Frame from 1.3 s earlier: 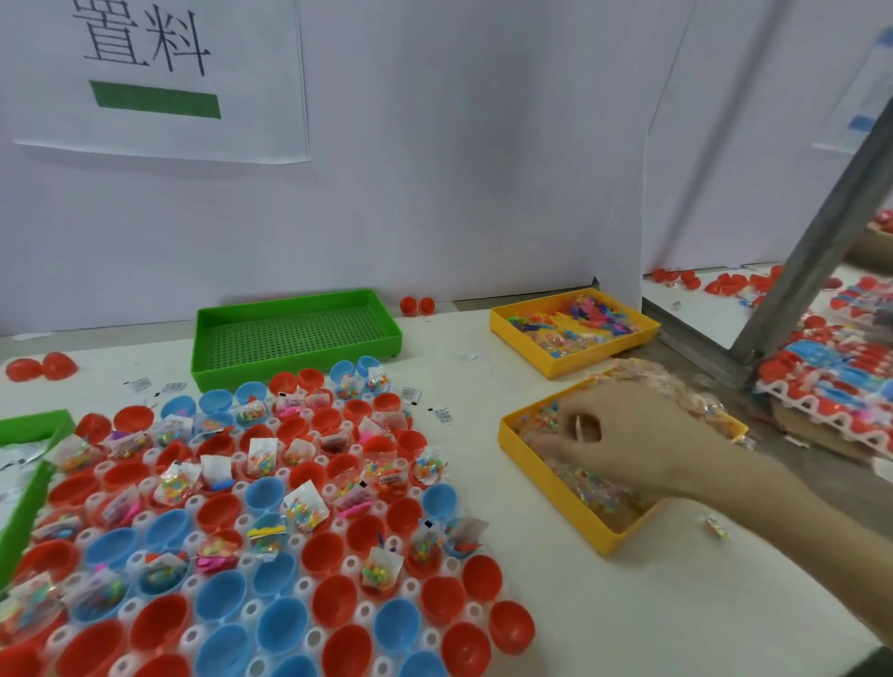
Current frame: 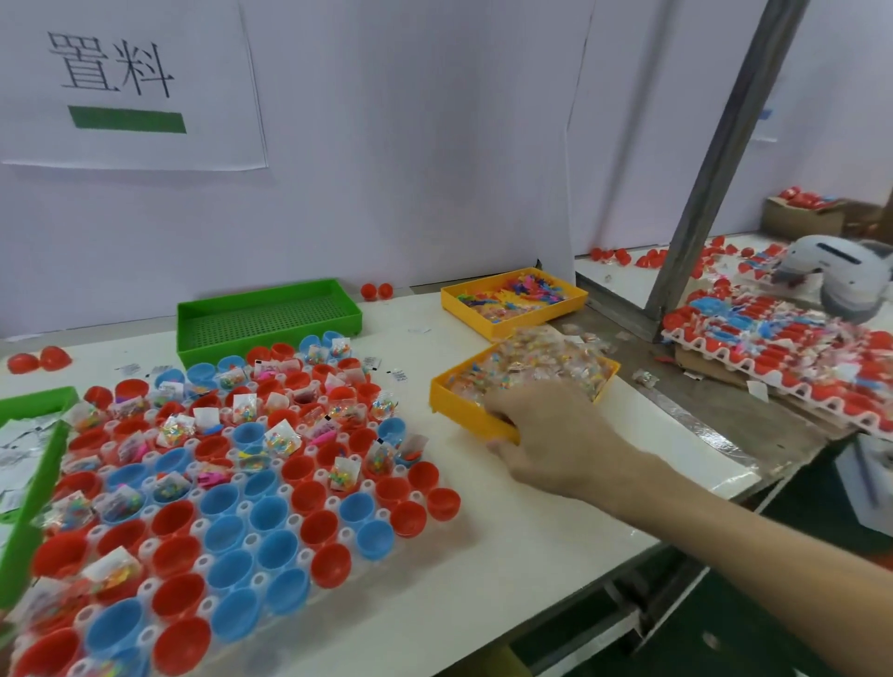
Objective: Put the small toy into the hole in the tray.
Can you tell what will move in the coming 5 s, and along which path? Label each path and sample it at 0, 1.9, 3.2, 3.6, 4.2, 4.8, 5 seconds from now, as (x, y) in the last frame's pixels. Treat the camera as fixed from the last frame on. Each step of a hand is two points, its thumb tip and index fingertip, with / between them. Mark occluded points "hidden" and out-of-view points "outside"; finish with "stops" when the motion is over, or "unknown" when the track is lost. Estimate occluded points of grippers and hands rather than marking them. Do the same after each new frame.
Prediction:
yellow tray of colorful small toys: (513, 302) (513, 302) hidden hidden hidden (480, 342) (480, 342)

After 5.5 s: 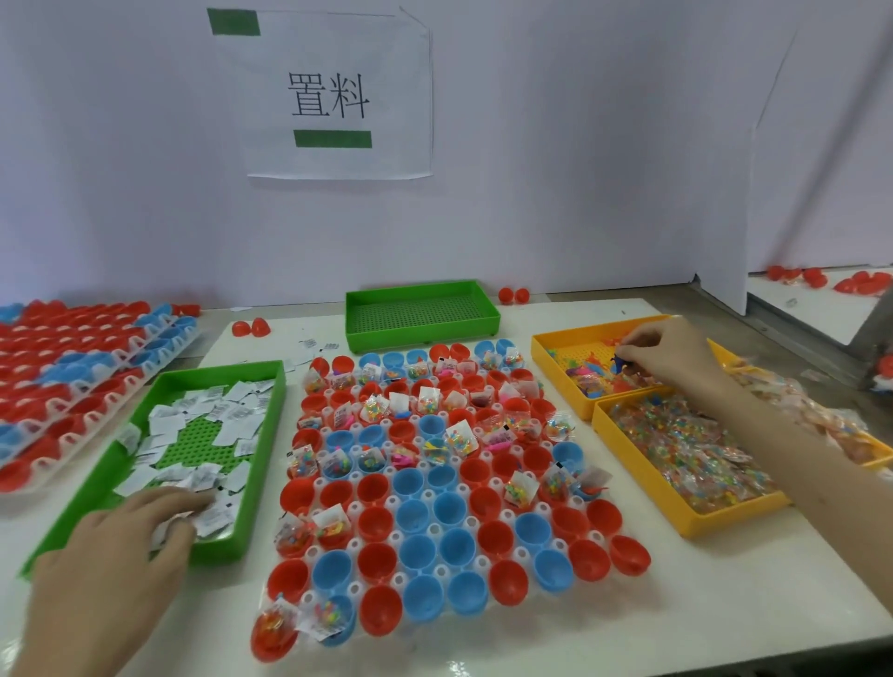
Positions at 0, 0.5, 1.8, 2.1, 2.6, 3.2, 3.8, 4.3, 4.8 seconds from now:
bundle of white slip, red toy and candy packet: hidden (201, 532) (469, 395) (483, 413) (470, 405) (498, 418) (520, 425) (521, 419) (495, 416)
left hand: (180, 523)/(209, 510) (258, 531)/(248, 533) (471, 405)/(463, 364) (492, 429)/(501, 410) (463, 416)/(476, 397) (494, 426)/(502, 415) (529, 427)/(541, 410) (521, 436)/(509, 402) (503, 434)/(489, 407)
right hand: (616, 348)/(617, 351) (606, 344)/(603, 345) (467, 403)/(478, 376) (490, 413)/(489, 392) (633, 434)/(627, 433) (699, 364)/(724, 349) (518, 402)/(539, 385) (533, 382)/(532, 365) (507, 428)/(511, 388)

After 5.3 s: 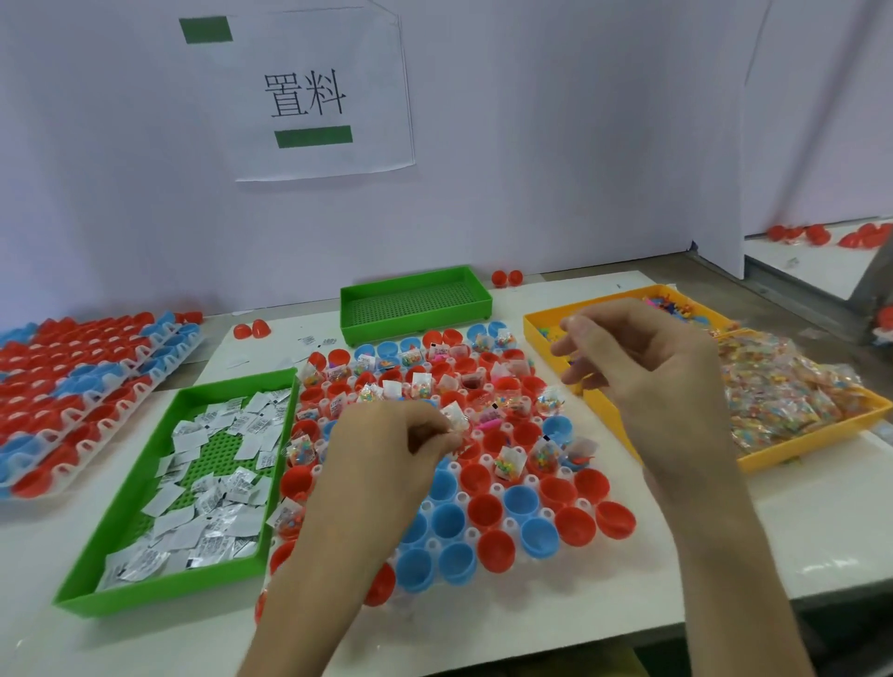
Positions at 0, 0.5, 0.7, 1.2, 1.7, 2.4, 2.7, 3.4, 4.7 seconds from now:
bundle of white slip, red toy and candy packet: (445, 454) hidden hidden hidden hidden hidden (489, 404) (506, 371) (481, 364)
left hand: (463, 432)/(466, 427) (488, 455)/(494, 459) (482, 454)/(494, 460) (475, 447)/(492, 444) (469, 437)/(495, 438) (475, 429)/(496, 430) (474, 405)/(505, 394) (505, 378)/(508, 341) (513, 396)/(491, 388)
right hand: (574, 317)/(563, 327) (591, 316)/(579, 326) (602, 315)/(588, 324) (595, 317)/(584, 327) (592, 319)/(581, 329) (591, 321)/(580, 331) (514, 400)/(513, 379) (532, 362)/(525, 335) (508, 379)/(498, 354)

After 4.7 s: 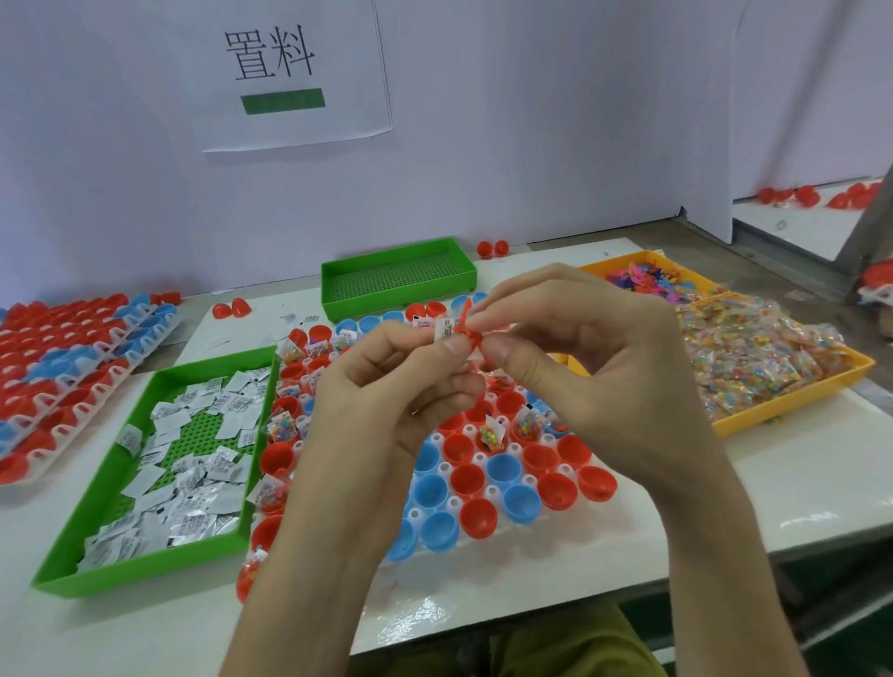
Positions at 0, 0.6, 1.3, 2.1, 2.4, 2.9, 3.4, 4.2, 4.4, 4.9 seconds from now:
bundle of white slip, red toy and candy packet: (458, 331) (456, 333) (459, 386) hidden hidden hidden (451, 445) stops
left hand: (483, 359)/(461, 351) (490, 357)/(468, 345) (461, 397)/(449, 395) (454, 437)/(463, 430) (456, 433)/(463, 422) (467, 441)/(461, 413) (215, 459)/(208, 437) (168, 422)/(168, 415) (196, 421)/(179, 396) (207, 424)/(184, 436)
right hand: (481, 343)/(470, 317) (486, 338)/(469, 310) (570, 289)/(559, 276) (587, 283)/(571, 278) (577, 285)/(562, 279) (576, 288)/(559, 280) (633, 370)/(641, 346) (645, 373)/(641, 346) (651, 355)/(650, 333) (638, 295)/(658, 288)

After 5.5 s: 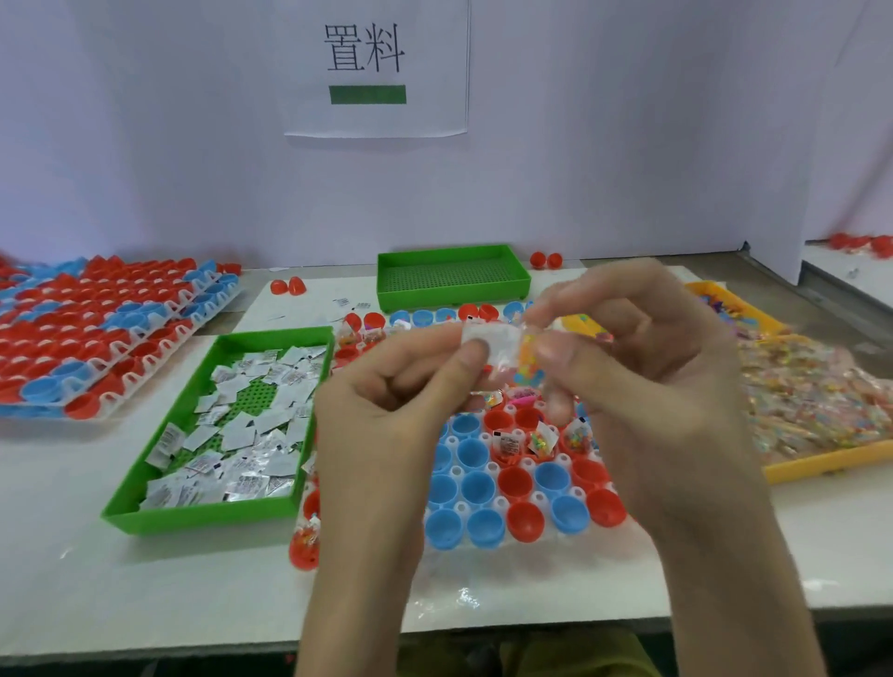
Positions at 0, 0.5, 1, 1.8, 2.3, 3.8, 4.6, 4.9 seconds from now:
bundle of white slip, yellow toy and candy packet: (500, 349) (519, 382) (488, 377) (507, 386) (513, 385) (493, 386) (478, 447) (476, 459)
left hand: (483, 357)/(482, 335) (518, 398)/(518, 368) (484, 398)/(477, 362) (503, 406)/(498, 371) (506, 405)/(504, 366) (488, 399)/(488, 376) (472, 434)/(485, 431) (468, 442)/(484, 445)
right hand: (527, 355)/(556, 323) (561, 347)/(550, 327) (633, 344)/(636, 335) (611, 286)/(614, 272) (635, 353)/(633, 354) (494, 391)/(484, 351) (589, 329)/(581, 325) (595, 327)/(583, 328)

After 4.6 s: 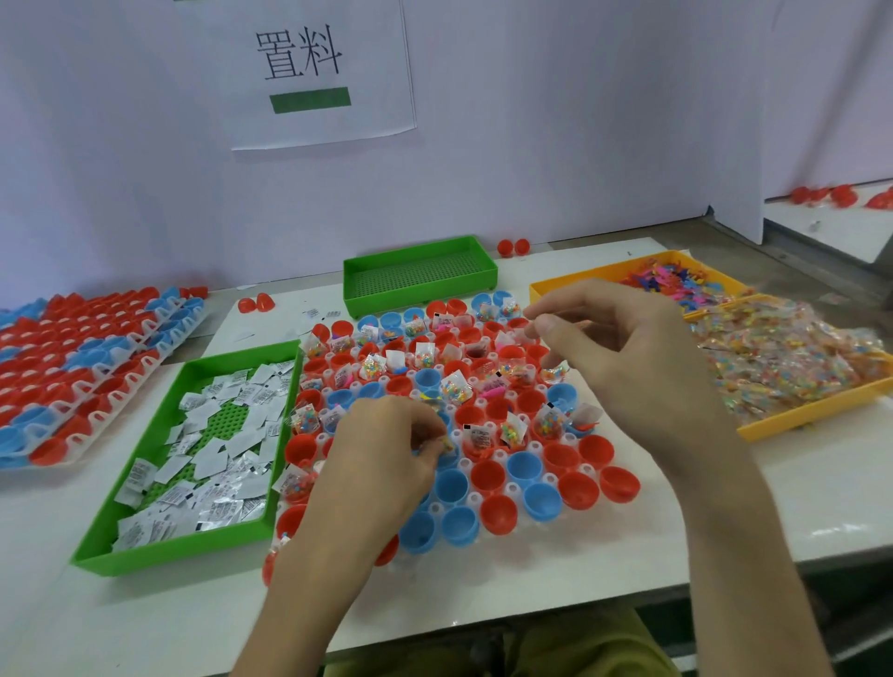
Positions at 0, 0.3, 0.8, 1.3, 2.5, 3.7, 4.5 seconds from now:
white printed slip with candy packet: hidden hidden hidden hidden (196, 408) (427, 369) (388, 366)
left hand: (441, 433)/(454, 428) (439, 441)/(456, 442) (447, 432)/(460, 423) (336, 381)/(352, 363) (209, 405)/(202, 403) (441, 371)/(421, 359) (386, 371)/(384, 352)
right hand: (536, 316)/(526, 313) (542, 313)/(528, 316) (639, 296)/(622, 294) (642, 380)/(648, 355) (672, 329)/(692, 326) (445, 364)/(433, 353) (586, 329)/(588, 327)

